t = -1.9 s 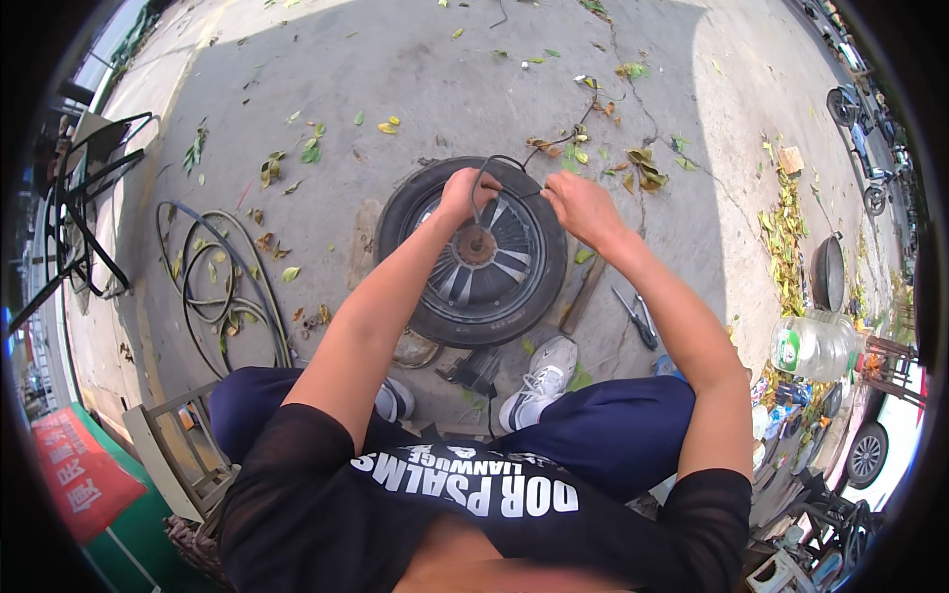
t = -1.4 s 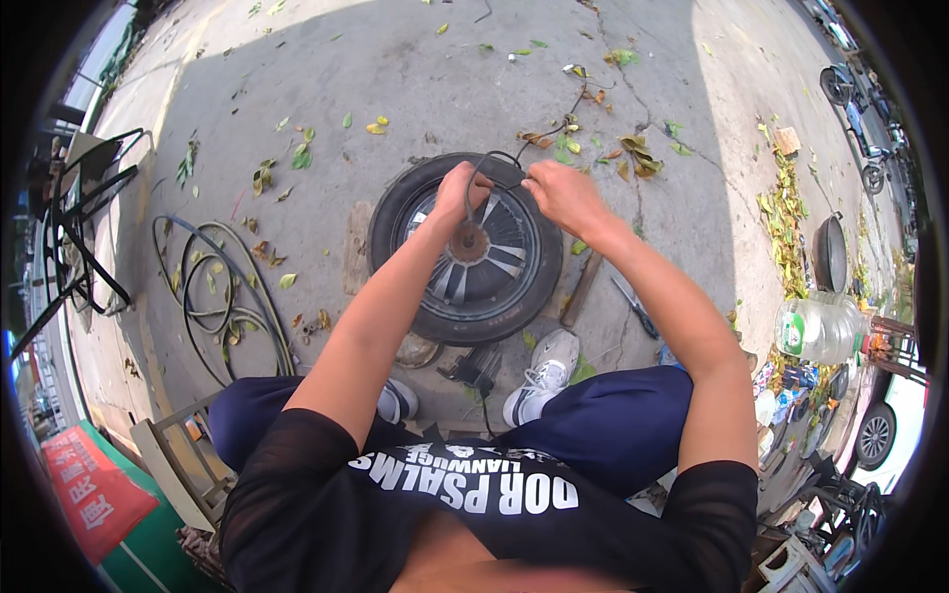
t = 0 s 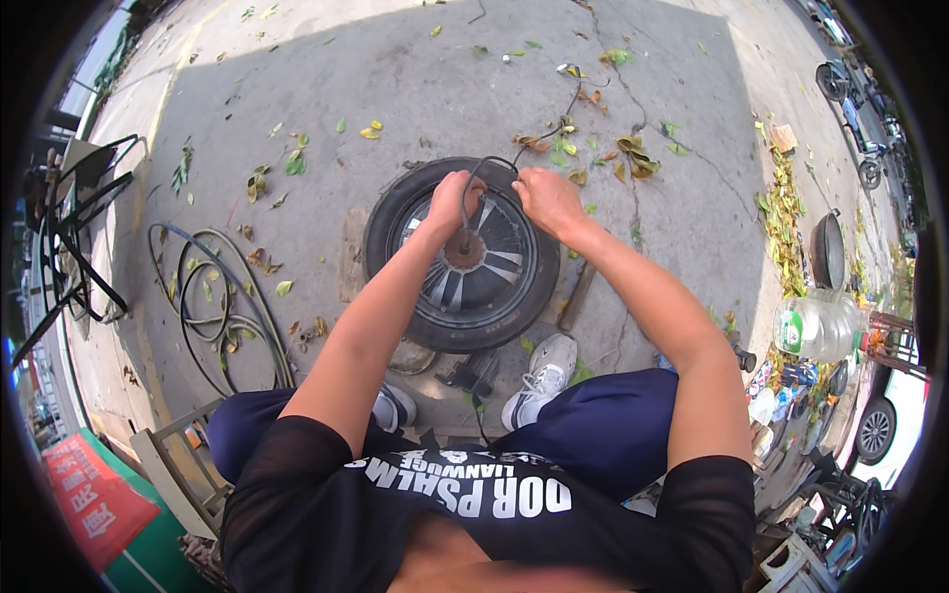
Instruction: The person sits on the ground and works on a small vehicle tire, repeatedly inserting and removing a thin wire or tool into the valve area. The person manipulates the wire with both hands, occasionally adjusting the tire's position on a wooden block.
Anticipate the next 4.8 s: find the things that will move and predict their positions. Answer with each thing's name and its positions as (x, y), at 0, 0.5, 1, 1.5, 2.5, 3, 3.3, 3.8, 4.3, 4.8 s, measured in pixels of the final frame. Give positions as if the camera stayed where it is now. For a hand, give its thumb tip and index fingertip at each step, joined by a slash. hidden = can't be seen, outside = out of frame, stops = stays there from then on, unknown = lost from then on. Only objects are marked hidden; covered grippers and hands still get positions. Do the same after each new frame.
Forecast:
thin metal wrench: (501, 187) (509, 194) (510, 193) (515, 199) (517, 192) (521, 204) (516, 199) (515, 197) (513, 187) (507, 194)
right hand: (516, 184)/(527, 187) (523, 187)/(526, 195) (529, 190)/(525, 201) (533, 189)/(537, 198) (539, 187)/(538, 197) (542, 193)/(539, 207) (539, 195)/(532, 208) (534, 194)/(530, 208) (533, 184)/(532, 196) (521, 190)/(519, 205)

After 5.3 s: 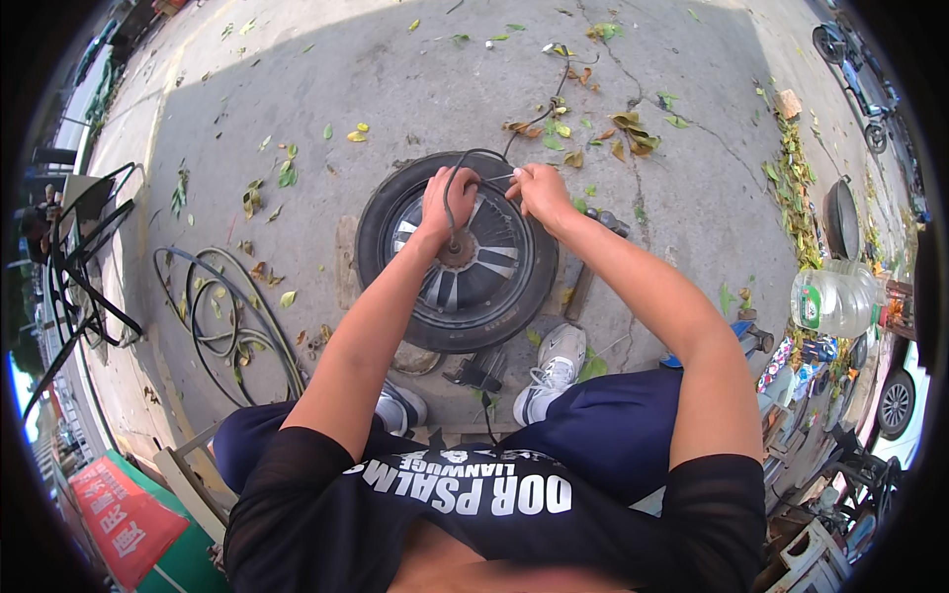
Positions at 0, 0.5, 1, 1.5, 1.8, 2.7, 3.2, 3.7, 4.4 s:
thin metal wrench: (498, 178) (524, 200) (518, 189) stops
left hand: (474, 188)/(475, 180) (491, 198)/(490, 196) (492, 197)/(491, 194) (495, 198)/(488, 195) (494, 196)/(490, 194) (489, 205)/(496, 200) (501, 209)/(490, 207) (497, 189)/(492, 189) (484, 181)/(483, 179)
right hand: (517, 170)/(513, 184) (542, 187)/(549, 195) (537, 181)/(536, 201) (536, 184)/(534, 205) (536, 183)/(532, 199) (539, 181)/(544, 183) stops

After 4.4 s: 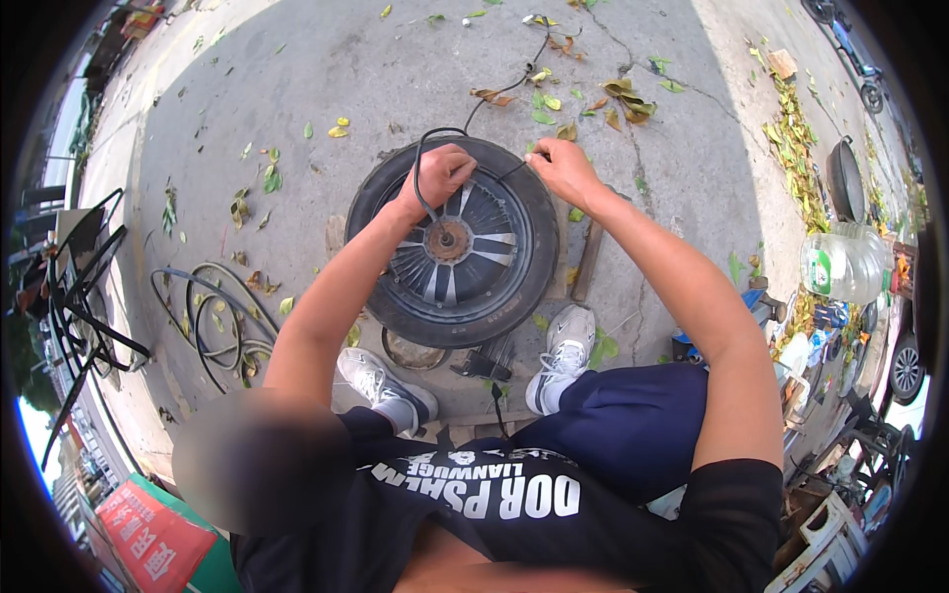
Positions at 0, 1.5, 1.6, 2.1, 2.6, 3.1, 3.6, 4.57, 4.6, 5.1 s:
thin metal wrench: (512, 170) (498, 165) (497, 164) (497, 165) (494, 162) (485, 161) (472, 168) (461, 168) stops
left hand: (472, 165)/(471, 162) (450, 173)/(455, 166) (452, 174)/(456, 167) (455, 174)/(455, 168) (454, 178)/(459, 171) (450, 183)/(454, 176) (454, 178)/(457, 173) (454, 175)/(455, 172) (454, 175)/(455, 171) (465, 177)/(461, 171)
right hand: (527, 156)/(534, 158) (513, 155)/(518, 159) (514, 156)/(519, 158) (513, 157)/(518, 161) (510, 153)/(515, 156) (502, 152)/(508, 153) (488, 155)/(497, 155) (476, 164)/(475, 164) (476, 164)/(475, 165) (463, 168)/(466, 166)

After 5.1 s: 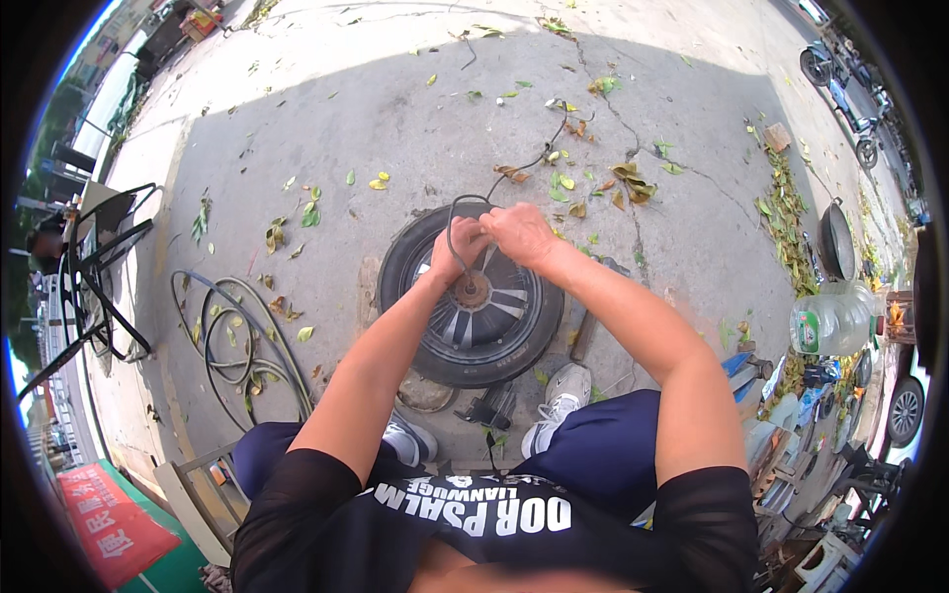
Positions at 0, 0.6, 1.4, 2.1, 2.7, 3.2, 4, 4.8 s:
thin metal wrench: (483, 231) hidden hidden hidden (488, 222) (495, 231) (502, 218) (509, 222)
left hand: (489, 240)/(486, 234) (493, 234)/(489, 231) (484, 229)/(475, 231) (486, 229)/(480, 228) (490, 230)/(484, 230) (502, 230)/(493, 232) (511, 227)/(501, 227) (511, 227)/(502, 228)
right hand: (490, 230)/(493, 229) (498, 229)/(501, 227) (480, 216)/(489, 207) (481, 227)/(484, 223) (483, 209)/(496, 205) (496, 217)/(514, 219) (501, 219)/(510, 210) (504, 211)/(510, 207)

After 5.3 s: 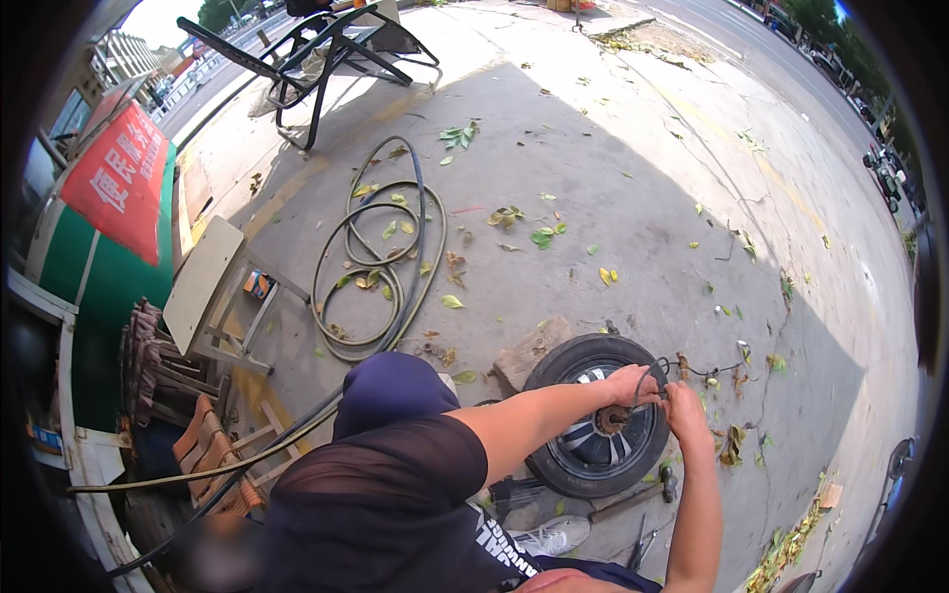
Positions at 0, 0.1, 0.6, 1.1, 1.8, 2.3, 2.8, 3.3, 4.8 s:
left hand: (658, 402)/(648, 396) (658, 405)/(649, 398) (655, 402)/(646, 397) (639, 388)/(640, 385) stops
right hand: (661, 401)/(669, 396) (661, 398)/(669, 399) (669, 387)/(667, 395) (644, 388)/(648, 384) (649, 380)/(651, 378) (654, 378)/(655, 380) (640, 381)/(646, 380) stops

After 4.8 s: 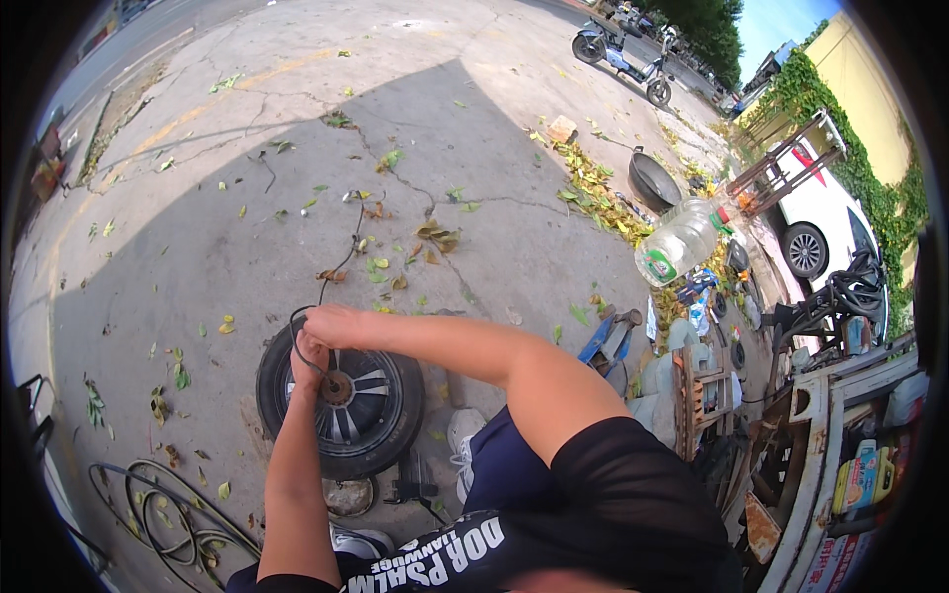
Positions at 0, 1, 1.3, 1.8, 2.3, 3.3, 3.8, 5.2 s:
right hand: (320, 344)/(324, 335) (312, 330)/(317, 330) (308, 330)/(316, 332) (320, 332)/(322, 326) (323, 335)/(325, 331) (315, 325)/(318, 319) (317, 334)/(318, 326) (325, 338)/(324, 334)

